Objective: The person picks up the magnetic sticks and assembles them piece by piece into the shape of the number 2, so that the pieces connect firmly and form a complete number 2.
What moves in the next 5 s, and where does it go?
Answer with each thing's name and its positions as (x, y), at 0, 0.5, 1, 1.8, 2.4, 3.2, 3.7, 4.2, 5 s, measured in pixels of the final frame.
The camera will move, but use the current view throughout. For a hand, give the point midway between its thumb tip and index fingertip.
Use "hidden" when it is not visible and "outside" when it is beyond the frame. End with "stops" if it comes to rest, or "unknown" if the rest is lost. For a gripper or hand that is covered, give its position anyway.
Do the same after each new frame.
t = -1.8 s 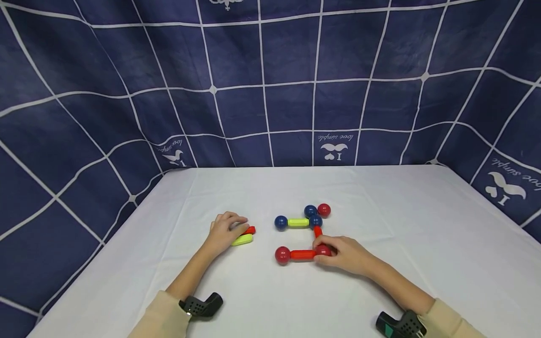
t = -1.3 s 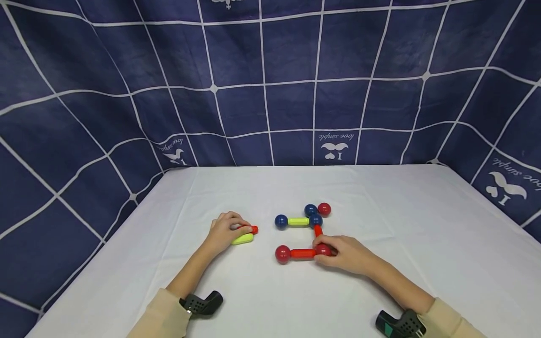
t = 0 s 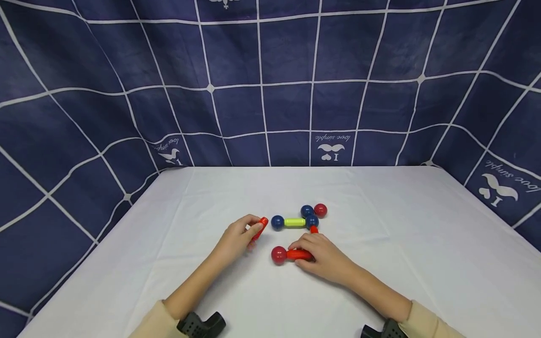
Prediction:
red magnetic stick: (259, 229) (264, 253) (267, 270) (278, 279) stops
left hand: (260, 227) (266, 247) (266, 260) (278, 265) (281, 267) (281, 263) (262, 238) (264, 241) (281, 257)
right hand: (290, 259) (291, 260) (291, 260) (290, 262) (290, 263) (290, 263) (291, 263) (292, 262) (295, 248)

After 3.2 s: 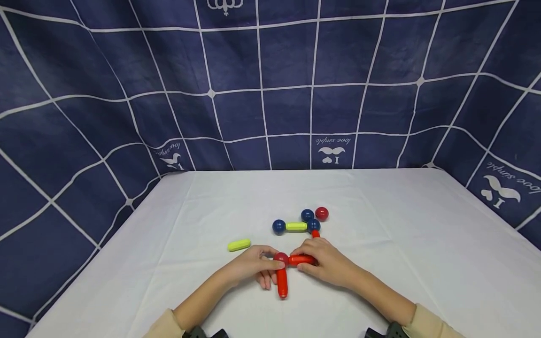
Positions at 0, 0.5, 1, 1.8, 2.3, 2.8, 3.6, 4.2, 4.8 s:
red magnetic ball: (322, 214) (322, 214) (322, 214) (322, 214) (322, 213) (328, 213) (303, 288) (291, 306) (284, 304)
left hand: (282, 266) (263, 242) (265, 244) (282, 261) stops
right hand: (292, 266) (293, 266) (293, 266) (296, 252) (321, 212) (324, 216) (293, 296) (281, 320) (274, 316)

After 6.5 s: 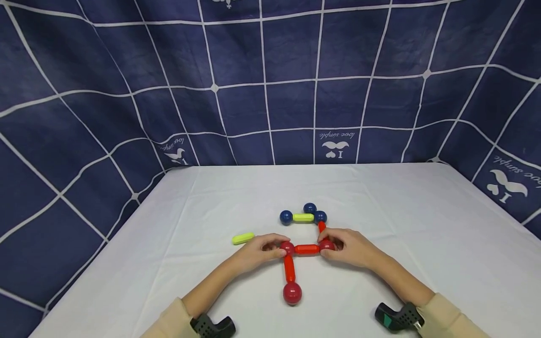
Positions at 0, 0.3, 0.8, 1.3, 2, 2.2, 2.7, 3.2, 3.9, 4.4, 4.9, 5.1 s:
yellow-green magnetic stick: (243, 238) (244, 238) (244, 238) (252, 237) (293, 252) (302, 259) (314, 276) (317, 285) stops
left hand: (285, 251) (274, 240) (240, 242) (244, 244) (289, 263) (297, 270) (310, 287) (312, 295) stops
right hand: (319, 252) (319, 249) (316, 246) (315, 244) (315, 244) (315, 244) (315, 244) (315, 244) (321, 221) (317, 198) (307, 204) (309, 200)

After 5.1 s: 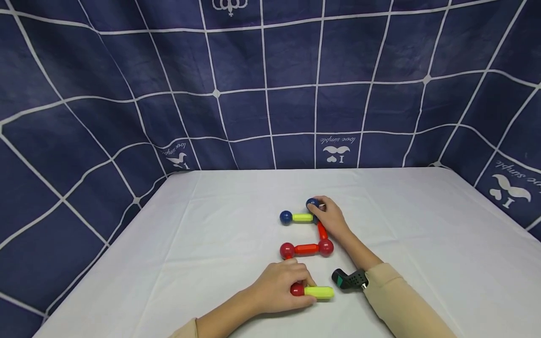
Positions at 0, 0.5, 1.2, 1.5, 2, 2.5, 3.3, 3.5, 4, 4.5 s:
red magnetic stick: (291, 260) (291, 260) (291, 260) (291, 260) (291, 260) (291, 260) (289, 272) (289, 275) (289, 273) (291, 260)
blue magnetic ball: (313, 204) (314, 203) (335, 250) (336, 271) (342, 285) (341, 291) (341, 293) (341, 293) (342, 292) (341, 284)
left hand: (313, 300) (313, 300) (312, 302) (311, 301) (311, 302) (311, 301) (310, 296) (302, 289) (296, 301) (297, 289)
right hand: (310, 204) (311, 204) (329, 252) (325, 277) (333, 294) (331, 300) (331, 266) (325, 252) (319, 250) (320, 241)

